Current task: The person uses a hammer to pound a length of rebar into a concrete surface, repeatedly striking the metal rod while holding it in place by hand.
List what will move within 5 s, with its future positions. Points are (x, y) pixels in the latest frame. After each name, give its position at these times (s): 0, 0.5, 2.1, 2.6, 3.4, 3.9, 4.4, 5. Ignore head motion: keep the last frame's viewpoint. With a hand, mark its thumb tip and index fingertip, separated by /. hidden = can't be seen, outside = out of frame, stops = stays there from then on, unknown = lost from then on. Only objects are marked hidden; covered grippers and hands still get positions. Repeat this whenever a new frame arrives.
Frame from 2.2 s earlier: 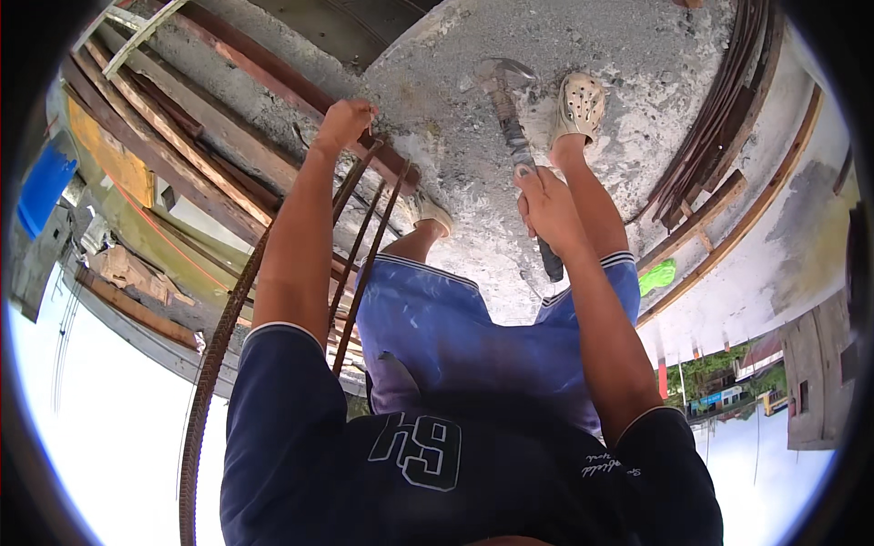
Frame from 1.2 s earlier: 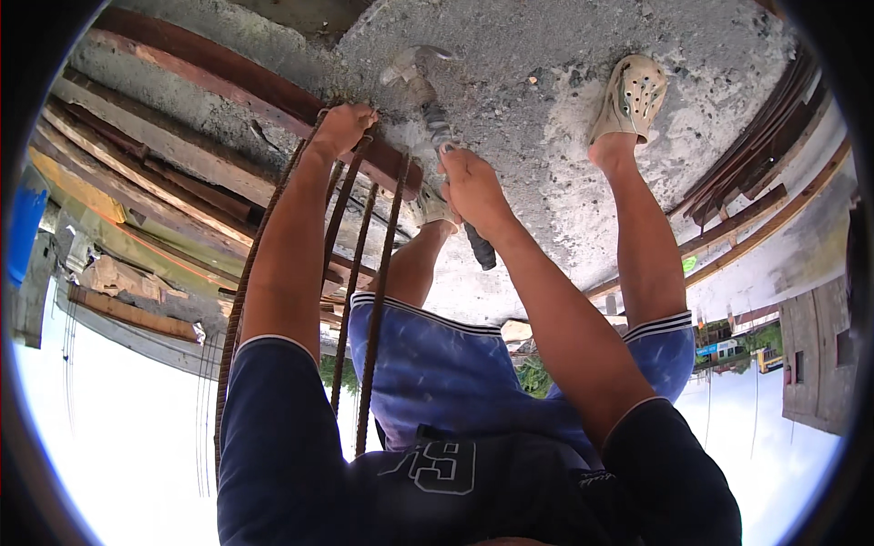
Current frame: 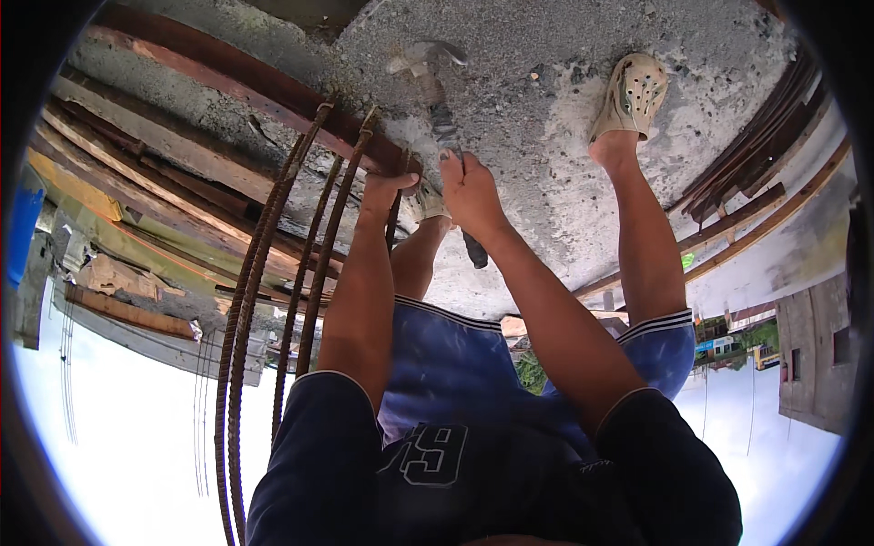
claw hammer with wrapped handle: (448, 141) (471, 124) (447, 160) (454, 149) outside outside (488, 84) (435, 42)
right hand: (452, 144)/(451, 161) (467, 122)/(468, 134) (445, 160)/(450, 178) (441, 154)/(452, 173) outside/(583, 17) outside/(508, 21) (464, 99)/(470, 120) (420, 60)/(451, 69)

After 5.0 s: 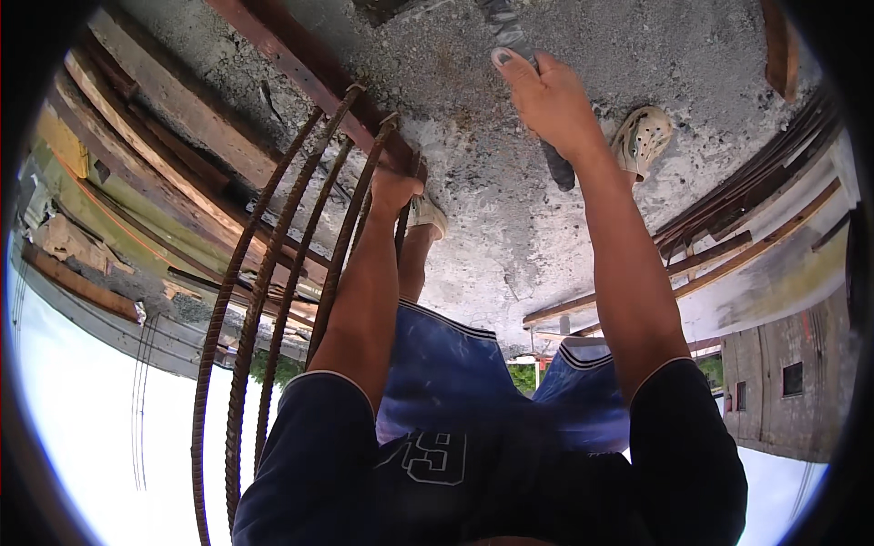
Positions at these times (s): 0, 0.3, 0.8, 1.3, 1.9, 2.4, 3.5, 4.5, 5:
claw hammer with wrapped handle: (513, 52) (494, 122) (483, 151) (486, 163) (477, 167) (492, 177) (508, 168) (443, 132) (441, 142)
left hand: (420, 183)/(416, 171) (428, 174)/(424, 161) (431, 170)/(429, 160) (443, 166)/(442, 158) (384, 142)/(381, 144) (382, 145)/(381, 147) (370, 127)/(376, 148) (380, 126)/(388, 134) (386, 126)/(399, 134)
right hand: (500, 64)/(514, 81) (487, 132)/(508, 131) (479, 158)/(491, 166) (492, 153)/(492, 164) (480, 155)/(471, 177) (489, 171)/(484, 193) (489, 166)/(476, 181) (449, 117)/(449, 140) (438, 127)/(443, 153)

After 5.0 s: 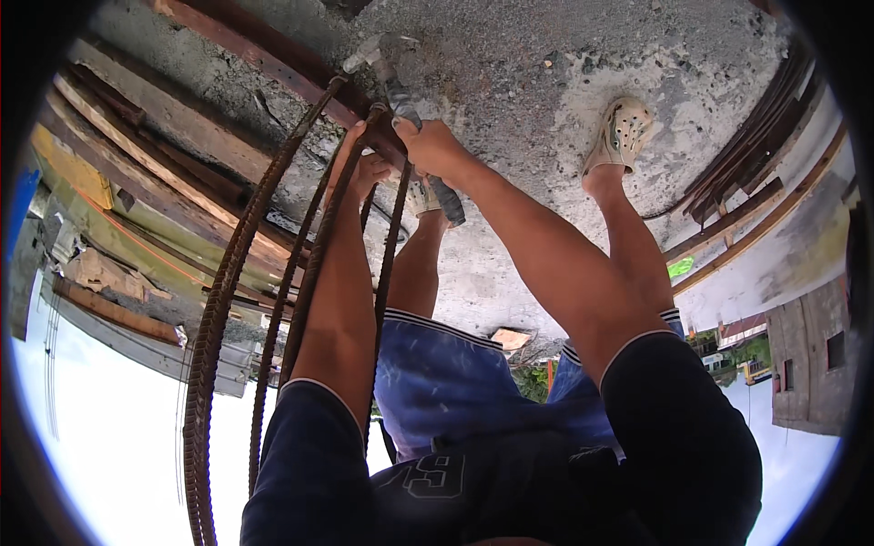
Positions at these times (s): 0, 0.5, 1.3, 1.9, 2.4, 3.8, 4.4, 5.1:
claw hammer with wrapped handle: (408, 120) (414, 126) (692, 227) (709, 368) (692, 375) hidden hidden hidden
left hand: (361, 120)/(381, 129) (366, 122)/(385, 131) (405, 180)/(389, 165) (360, 382)/(339, 363) (262, 441)/(272, 409) unknown
right hand: (402, 106)/(414, 131) (405, 118)/(410, 142) (685, 225)/(679, 243) (703, 377)/(699, 380) (691, 386)/(691, 387) unknown

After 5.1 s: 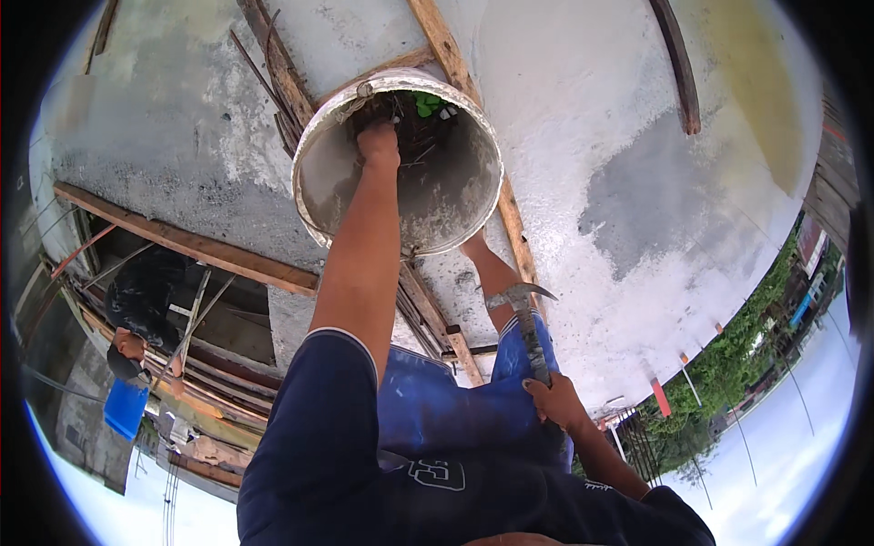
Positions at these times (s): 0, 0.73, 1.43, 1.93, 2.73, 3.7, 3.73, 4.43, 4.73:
claw hammer with wrapped handle: (537, 358) (547, 350) (649, 334) (609, 328) (418, 160) (168, 11) (165, 8) hidden hidden
short thin metal rod: hidden (427, 155) (265, 363) (256, 356) (283, 386) (175, 366) (181, 376) (194, 342) (163, 334)
left hand: (396, 127)/(394, 120) (401, 168)/(402, 170) (236, 349)/(237, 342) (258, 361)/(260, 354) (288, 384)/(286, 380) (169, 365)/(177, 360) (175, 372)/(181, 366) (185, 337)/(189, 332) (160, 337)/(165, 332)
right hand: (527, 379)/(537, 393) (528, 368)/(536, 376) (654, 353)/(663, 358) (611, 357)/(628, 357) (446, 217)/(484, 208) (171, 9)/outside (171, 4)/outside unknown

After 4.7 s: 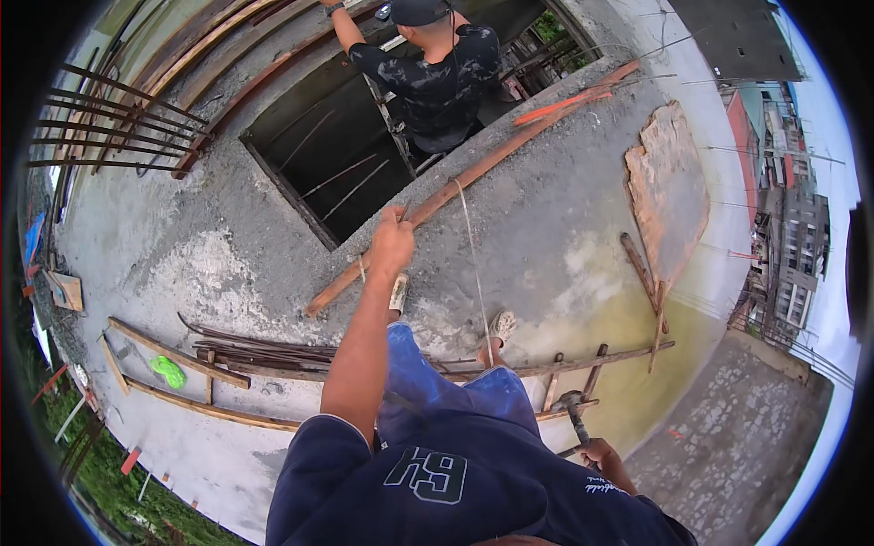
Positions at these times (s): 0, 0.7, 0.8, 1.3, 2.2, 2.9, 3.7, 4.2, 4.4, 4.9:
claw hammer with wrapped handle: (582, 433) (598, 400) (598, 409) (624, 374) hidden (720, 209) (725, 119) (730, 85) (725, 69) (718, 43)
short thin metal rod: (403, 213) (506, 296) (531, 298) (584, 260) (701, 126) (721, 69) (711, 48) (698, 23) (692, 22) outside
left hand: (405, 217)/(401, 207) (503, 307)/(500, 297) (530, 305)/(527, 297) (582, 272)/(580, 264) (702, 133)/(701, 131) (721, 73)/(721, 73) (714, 54)/(712, 53) (702, 30)/(699, 27) (696, 27)/(693, 25) outside
right hand: (574, 447)/(580, 448) (591, 407)/(592, 412) (591, 416)/(592, 420) (619, 385)/(620, 389) (693, 294)/(695, 297) (718, 210)/(719, 216) (734, 135)/(737, 138) (731, 89)/(732, 91) (728, 74)/(729, 75) (721, 47)/(723, 47)

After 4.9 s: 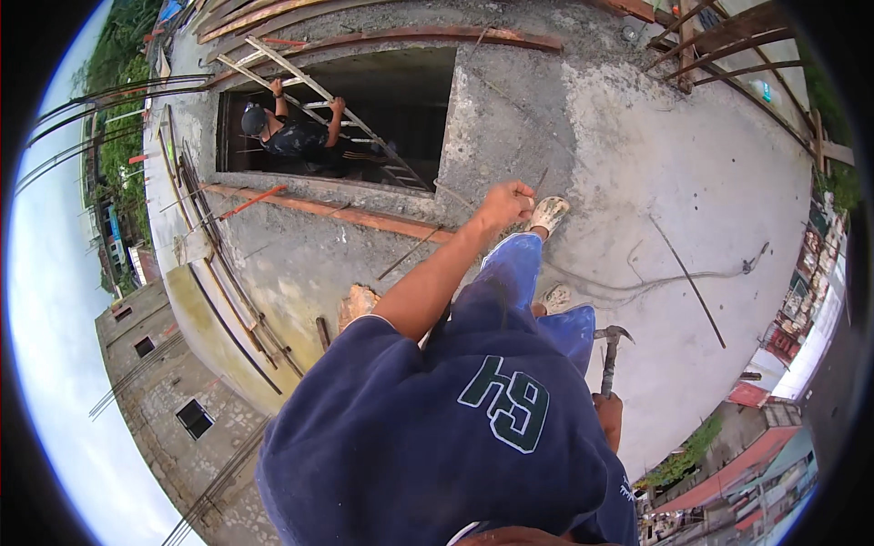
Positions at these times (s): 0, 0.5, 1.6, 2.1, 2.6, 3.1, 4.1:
claw hammer with wrapped handle: (606, 382) (663, 292) (647, 155) (624, 127) (621, 121) (659, 157) (700, 106)
short thin metal rod: (538, 184) (522, 184) (589, 99) (591, 101) (592, 104) (582, 102) (454, 196)
left hand: (533, 198)/(535, 191) (520, 193)/(518, 189) (581, 100)/(580, 101) (583, 102)/(583, 103) (584, 104)/(583, 104) (571, 111)/(569, 108) (459, 191)/(459, 195)
right hand: (596, 391)/(599, 396) (658, 298)/(655, 311) (645, 153)/(644, 164) (621, 123)/(623, 133) (614, 117)/(619, 126) (654, 156)/(657, 169) (702, 103)/(717, 125)

